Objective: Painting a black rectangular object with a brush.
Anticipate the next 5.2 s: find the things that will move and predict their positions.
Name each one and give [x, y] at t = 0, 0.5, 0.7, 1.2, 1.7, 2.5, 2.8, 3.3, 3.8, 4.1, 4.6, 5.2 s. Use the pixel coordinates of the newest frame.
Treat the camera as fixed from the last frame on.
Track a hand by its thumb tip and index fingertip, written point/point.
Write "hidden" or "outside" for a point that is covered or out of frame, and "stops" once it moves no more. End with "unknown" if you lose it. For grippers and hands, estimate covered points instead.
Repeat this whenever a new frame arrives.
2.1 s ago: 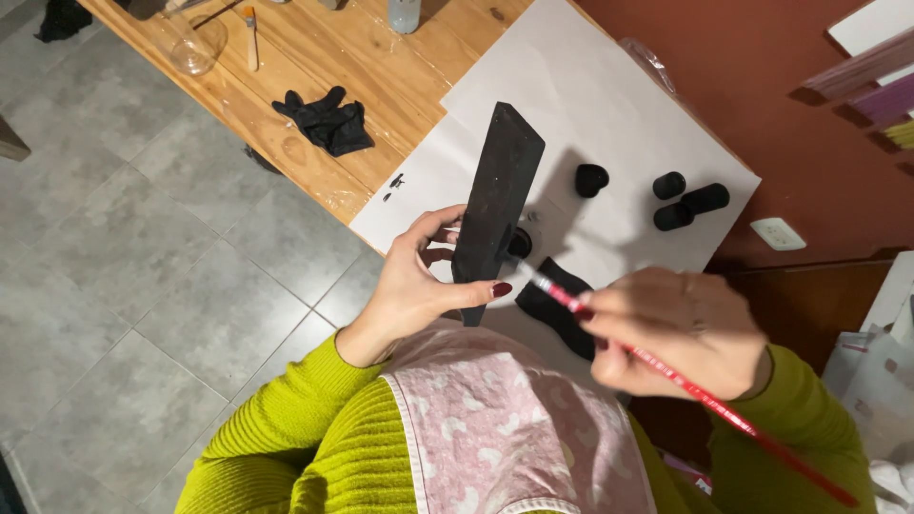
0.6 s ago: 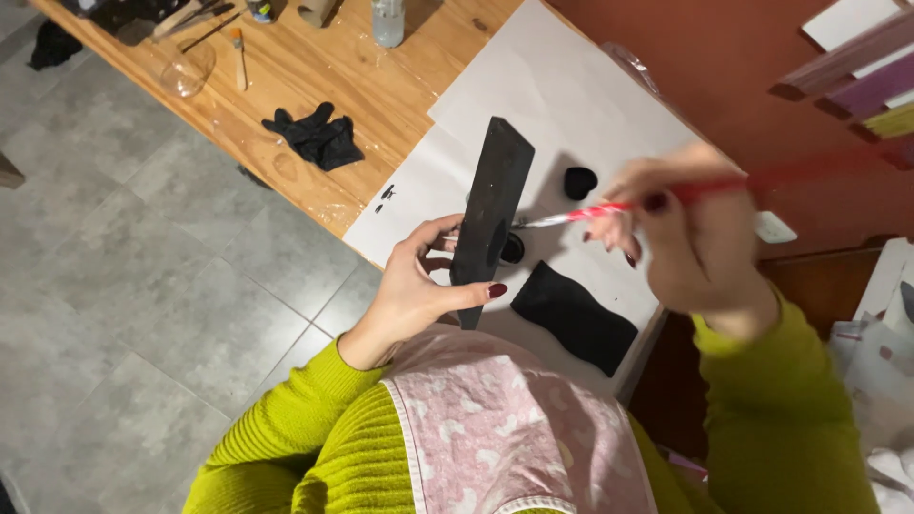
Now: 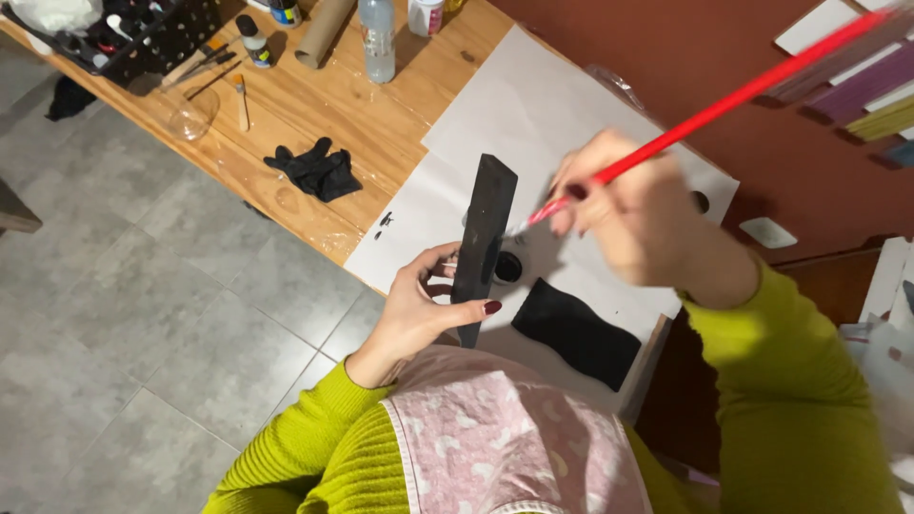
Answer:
black rectangular tray: [483, 246] [446, 243] [437, 258] [431, 263] [428, 259] [452, 234] stops
red-handled paintbrush: [678, 133] [594, 170] [562, 188] [545, 189] [541, 188] [558, 292] [571, 309] [584, 316] [579, 298] [592, 317] [593, 331] [590, 339]
left hand: [488, 309]/[472, 246] [455, 286]/[446, 249] [447, 295]/[438, 265] [442, 298]/[430, 268] [439, 295]/[427, 265] [473, 285]/[440, 237] [477, 293]/[442, 237] stops
right hand: [586, 174]/[576, 183] [571, 175]/[568, 180] [541, 193]/[539, 201] [528, 193]/[524, 203] [524, 190]/[520, 202] [527, 261]/[519, 246] [532, 273]/[525, 258] [543, 273]/[537, 260] [545, 259]/[539, 246] [543, 274]/[536, 263] [544, 288]/[539, 272] [539, 294]/[530, 283]

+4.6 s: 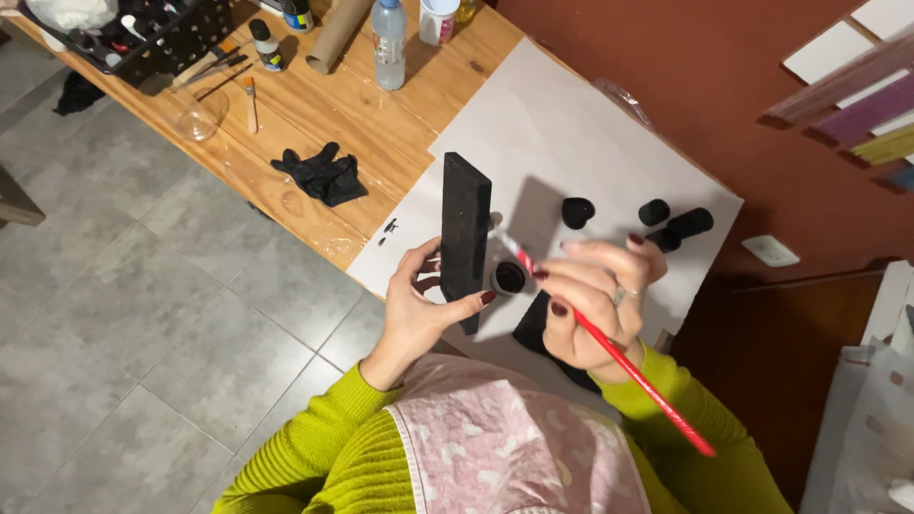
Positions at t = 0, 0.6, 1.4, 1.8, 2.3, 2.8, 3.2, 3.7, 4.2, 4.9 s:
red-handled paintbrush: [601, 338] [598, 347] [614, 346] [623, 340] [690, 203] [686, 217] [709, 196] [607, 334] [617, 366] [611, 401]
right hand: [552, 294]/[547, 278] [546, 300]/[537, 289] [562, 306]/[552, 295] [558, 295]/[547, 288] [640, 191]/[612, 190] [611, 211]/[590, 217] [659, 185]/[628, 188] [566, 291]/[569, 276] [560, 325]/[559, 305] [554, 354]/[548, 340]

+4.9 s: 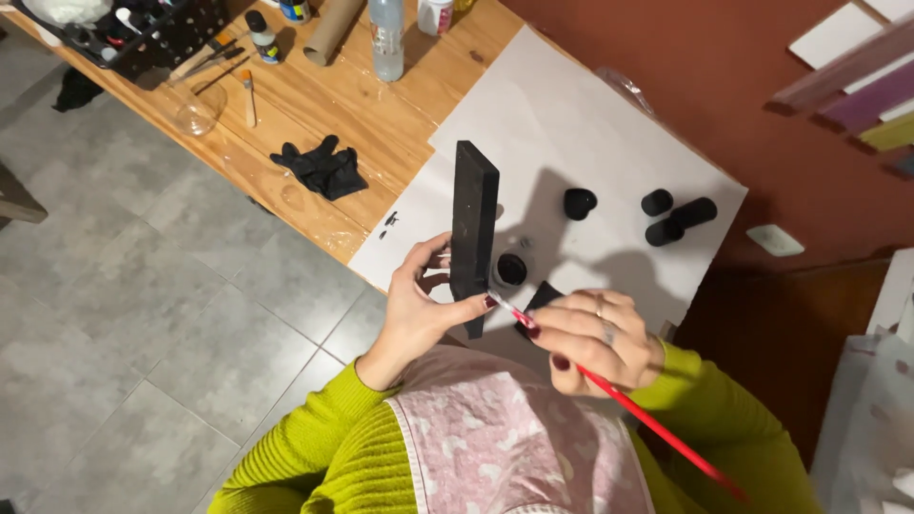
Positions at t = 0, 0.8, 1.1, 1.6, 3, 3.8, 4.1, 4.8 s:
black rectangular tray: [473, 234] [473, 235] [473, 237] [475, 237] [476, 238] [431, 245] [422, 254] [417, 248]
red-handled paintbrush: [611, 391] [647, 293] [652, 291] [662, 285] [641, 337] [590, 218] [567, 208] [578, 204]
left hand: [489, 302]/[460, 233] [489, 303]/[461, 235] [491, 303]/[461, 234] [491, 305]/[461, 236] [492, 307]/[460, 236] [438, 276]/[387, 218] [426, 288]/[381, 230] [424, 284]/[376, 225]
right hand: [554, 345]/[548, 331] [594, 279]/[574, 271] [583, 283]/[565, 269] [593, 272]/[571, 262] [581, 280]/[579, 279] [568, 219]/[566, 224] [544, 213]/[544, 220] [570, 197]/[563, 207]

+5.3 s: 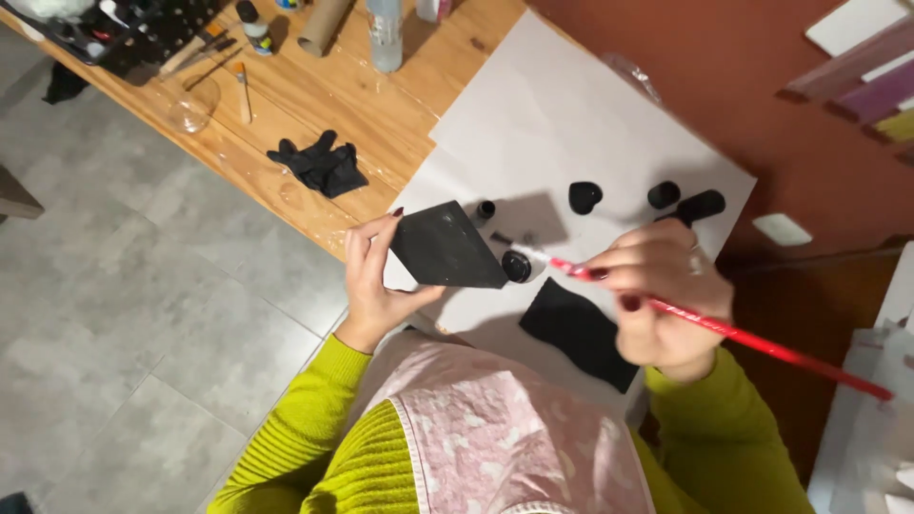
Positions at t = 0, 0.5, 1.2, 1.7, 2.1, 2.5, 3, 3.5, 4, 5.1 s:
black rectangular tray: [446, 248] [449, 262] [451, 267] [451, 267] [448, 265] [446, 264] [444, 261] [442, 258] [442, 258] [438, 251]
red-handled paintbrush: [677, 311] [657, 324] [668, 324] [666, 326] [660, 329] [684, 341] [698, 351] [708, 359] [707, 370] [675, 369]
right hand: [619, 285]/[610, 281] [583, 296]/[572, 291] [594, 299]/[580, 293] [596, 300]/[583, 289] [598, 308]/[581, 298] [613, 321]/[595, 315] [627, 330]/[607, 323] [651, 341]/[630, 336] [641, 347]/[622, 348] [634, 342]/[611, 330]

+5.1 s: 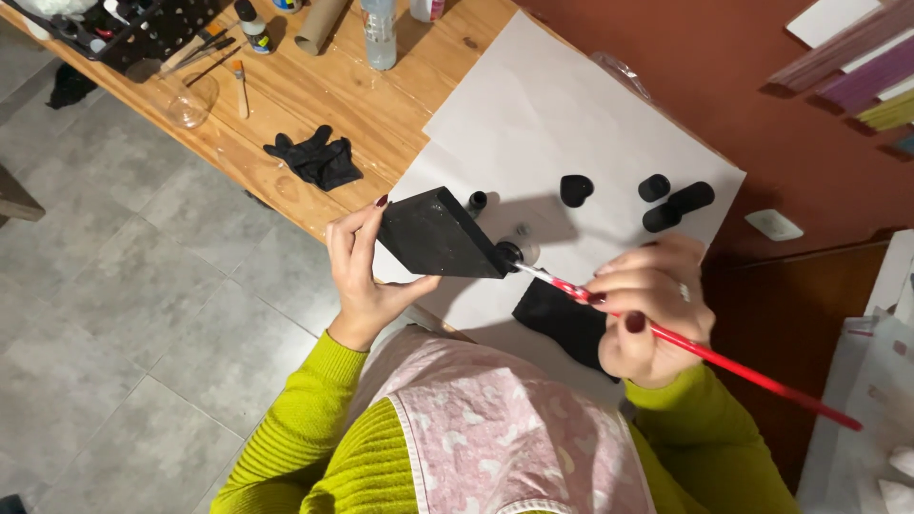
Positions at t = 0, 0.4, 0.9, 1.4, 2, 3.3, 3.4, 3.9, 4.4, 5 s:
black rectangular tray: [437, 236] [436, 236] [434, 235] [429, 230] [436, 256] [449, 272] [450, 272] [457, 264] [473, 211] [479, 216]
red-handled paintbrush: [671, 337] [671, 331] [694, 339] [742, 298] [711, 271] [625, 223] [643, 221] [688, 217] [765, 247] [765, 259]
left hand: [436, 267]/[381, 207] [438, 266]/[379, 207] [437, 266]/[378, 206] [442, 288]/[400, 211] [410, 333]/[477, 250] [423, 356]/[495, 264] [422, 357]/[493, 263] [441, 353]/[488, 255] [458, 273]/[407, 195] [464, 287]/[406, 198]
right hand: [630, 310]/[608, 304] [625, 304]/[605, 301] [653, 313]/[632, 313] [726, 279]/[738, 276] [688, 272]/[691, 255] [589, 215]/[585, 207] [612, 211]/[605, 212] [660, 202]/[656, 196] [742, 232]/[736, 221] [744, 247]/[738, 233]

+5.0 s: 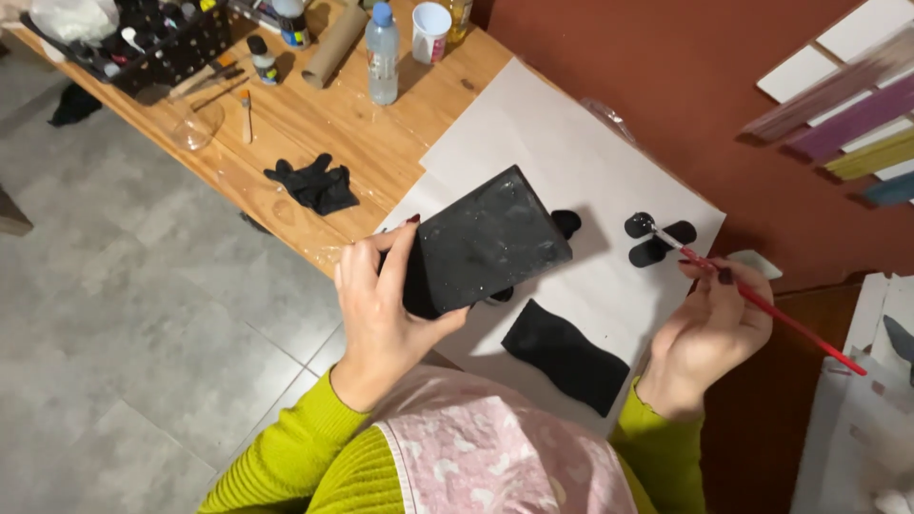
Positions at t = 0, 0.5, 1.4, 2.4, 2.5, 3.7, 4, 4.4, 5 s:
red-handled paintbrush: [747, 293] [747, 295] [589, 357] [573, 360] [571, 358] [582, 359] [579, 359] [579, 352] [563, 346]
right hand: [727, 281]/[722, 267] [723, 285]/[717, 272] [537, 305]/[547, 303] [529, 309]/[528, 303] [527, 310]/[527, 304] [535, 309]/[536, 303] [531, 308]/[530, 302] [529, 308]/[530, 300] [519, 297]/[519, 286]

